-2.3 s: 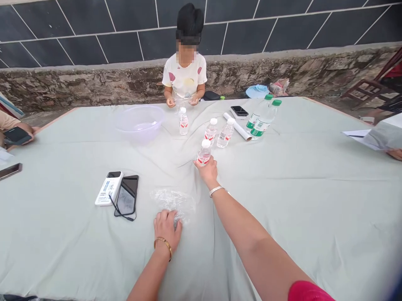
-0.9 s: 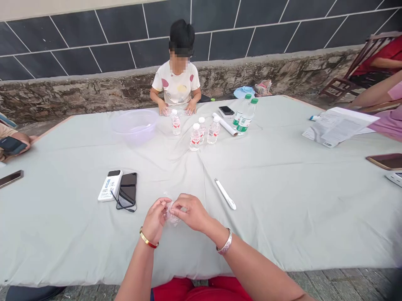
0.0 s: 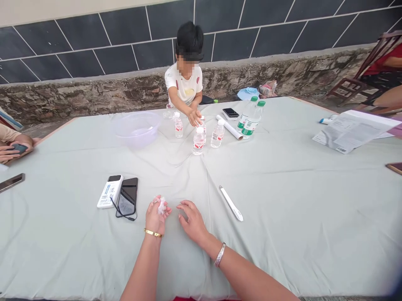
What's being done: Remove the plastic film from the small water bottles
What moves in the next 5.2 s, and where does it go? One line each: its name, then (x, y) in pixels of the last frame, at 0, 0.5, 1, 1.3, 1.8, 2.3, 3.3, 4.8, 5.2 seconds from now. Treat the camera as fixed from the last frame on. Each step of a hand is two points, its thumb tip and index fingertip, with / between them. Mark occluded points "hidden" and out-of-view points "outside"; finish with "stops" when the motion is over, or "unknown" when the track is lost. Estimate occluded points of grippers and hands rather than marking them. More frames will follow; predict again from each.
clear plastic film: (162, 206) (170, 211) (169, 208) (170, 208) (170, 209) (171, 212) stops
left hand: (161, 199)/(161, 197) (169, 202)/(171, 203) (168, 202)/(170, 203) (169, 203)/(170, 203) (169, 203)/(170, 203) (169, 203)/(172, 204) (171, 205)/(171, 207) stops
right hand: (182, 215)/(176, 208) (185, 212)/(179, 214) (184, 212)/(179, 214) (184, 211)/(179, 214) (184, 212)/(178, 207) (177, 174)/(186, 159) (180, 207)/(176, 195) stops

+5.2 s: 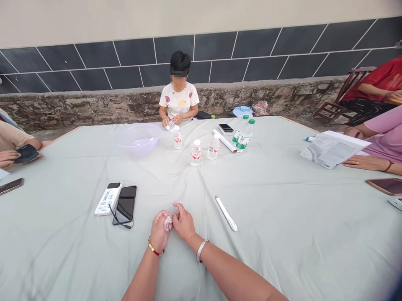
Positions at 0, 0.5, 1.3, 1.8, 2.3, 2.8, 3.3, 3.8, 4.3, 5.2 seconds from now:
small water bottle with red label: (177, 138) (177, 138) (177, 138) (180, 136) (179, 183) (183, 231) (186, 230) (188, 229) (186, 227) (182, 228)
clear plastic film: (168, 223) (167, 221) (147, 141) (147, 141) (147, 141) hidden hidden hidden hidden hidden
clear plastic film: hidden hidden hidden (180, 135) (180, 187) (183, 226) (185, 223) (188, 222) (186, 220) (182, 223)
white utility knife: (227, 213) (227, 213) (227, 213) (227, 213) (227, 213) (227, 213) (225, 211) (193, 204) (231, 292) (238, 237)
left hand: (168, 213)/(168, 216) (166, 212)/(166, 207) (156, 148)/(154, 148) (168, 223)/(168, 218) (165, 217)/(168, 212) (180, 232)/(180, 238) (185, 227)/(181, 230) (187, 225)/(181, 228) (186, 225)/(182, 229) (185, 224)/(171, 214)
right hand: (176, 215)/(172, 205) (176, 215)/(172, 205) (177, 199)/(174, 193) (175, 143)/(184, 140) (177, 194)/(180, 190) (183, 230)/(186, 234) (230, 218)/(231, 215) (200, 200)/(194, 203) (237, 262)/(227, 266) (194, 222)/(195, 231)

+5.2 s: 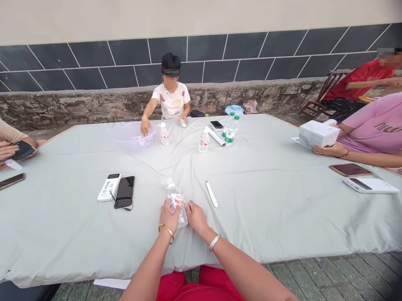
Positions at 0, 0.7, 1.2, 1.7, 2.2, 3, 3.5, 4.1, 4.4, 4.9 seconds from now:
small water bottle with red label: (176, 205) (164, 205) (152, 209) (161, 208) (169, 206) (173, 202) (189, 194) (197, 184) stops
clear plastic film: (177, 205) (178, 203) (175, 204) (175, 199) (173, 202) (164, 208) (163, 208) (165, 205) (165, 227) (176, 214)
left hand: (179, 205)/(168, 198) (161, 207)/(149, 199) (148, 204)/(145, 203) (151, 207)/(152, 214) (146, 202)/(146, 207) (151, 220)/(150, 206) (138, 215)/(142, 216) (147, 231)/(153, 226) (165, 218)/(163, 215) (170, 202)/(172, 215)
right hand: (187, 204)/(188, 211) (199, 205)/(198, 204) (199, 206)/(191, 204) (197, 193)/(191, 191) (167, 206)/(176, 189) (168, 205)/(174, 188) (186, 196)/(190, 180) (193, 197)/(197, 185) (168, 247)/(164, 229) (179, 208)/(178, 206)

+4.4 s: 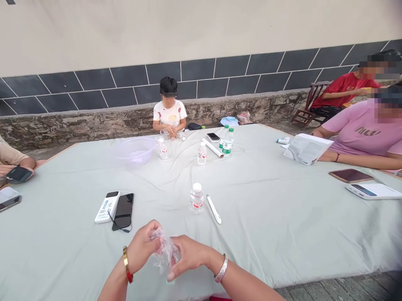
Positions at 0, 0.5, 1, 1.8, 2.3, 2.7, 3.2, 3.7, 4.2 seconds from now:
small water bottle with red label: (197, 199) (197, 199) (197, 199) (189, 153) stops
small water bottle with red label: (163, 149) (163, 149) (163, 149) (163, 149) (163, 149) (163, 149) (164, 147) (176, 192) (185, 215)
clear plastic film: (165, 249) (177, 233) (164, 226) (158, 211) (136, 154) stops
clear plastic film: hidden hidden hidden hidden hidden hidden (165, 147) (177, 194) (186, 214)
left hand: (164, 239)/(162, 236) (169, 221)/(172, 235) (161, 216)/(158, 219) (155, 194)/(153, 199) (140, 151)/(136, 150) (162, 190)/(163, 190) (172, 221)/(173, 225) (168, 219)/(170, 224) (184, 221)/(179, 221)
right hand: (168, 274)/(163, 251) (178, 227)/(178, 224) (195, 218)/(198, 207) (187, 162)/(195, 159) (180, 185)/(176, 183) (171, 172)/(170, 167) (162, 156)/(168, 154) (177, 206)/(180, 203) (199, 208)/(204, 206)

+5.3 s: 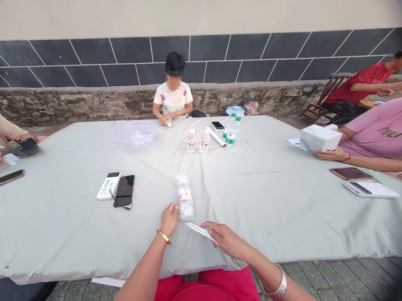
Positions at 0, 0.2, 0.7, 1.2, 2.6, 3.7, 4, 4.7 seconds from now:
small water bottle with red label: (185, 199) (185, 199) (189, 195) (194, 196) (167, 200) (157, 205) (165, 203) (164, 204)
clear plastic film: (185, 197) (185, 197) (188, 194) (194, 195) (183, 202) (181, 207) (185, 202) (180, 204)
white utility knife: (202, 232) (211, 200) (214, 196) stops
left hand: (175, 206)/(180, 206) (176, 206)/(180, 207) (191, 206)/(185, 201) (194, 197)/(186, 195) (161, 200)/(154, 191) (155, 205)/(150, 204) (156, 208)/(156, 208) (150, 199)/(147, 194)
right hand: (208, 228)/(200, 228) (216, 202)/(210, 199) (185, 197)/(193, 191) (200, 192)/(200, 199) (202, 198)/(203, 202) (190, 186)/(189, 177) (162, 205)/(164, 192) (168, 204)/(175, 187)

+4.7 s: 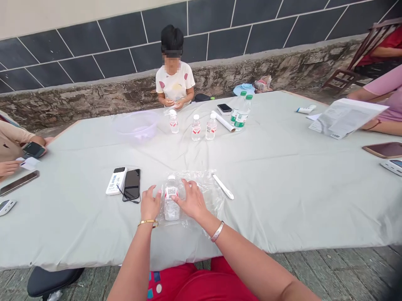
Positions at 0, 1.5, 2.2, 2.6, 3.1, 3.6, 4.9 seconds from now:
small water bottle with red label: (171, 199) (199, 166) (197, 168) (197, 168) (197, 168) (197, 168) (199, 172)
clear plastic film: (188, 196) (179, 217) (165, 224) (177, 216) (184, 210) (178, 213) (155, 172)
left hand: (157, 193)/(154, 189) (155, 243)/(159, 237) (146, 207)/(143, 206) (167, 211)/(169, 218) (188, 224)/(190, 217) (175, 210)/(174, 209) (154, 170)/(150, 170)
right hand: (175, 198)/(182, 180) (196, 176)/(201, 163) (185, 244)/(179, 240) (181, 215)/(179, 211) (187, 209)/(185, 200) (180, 211)/(179, 203) (196, 179)/(204, 169)

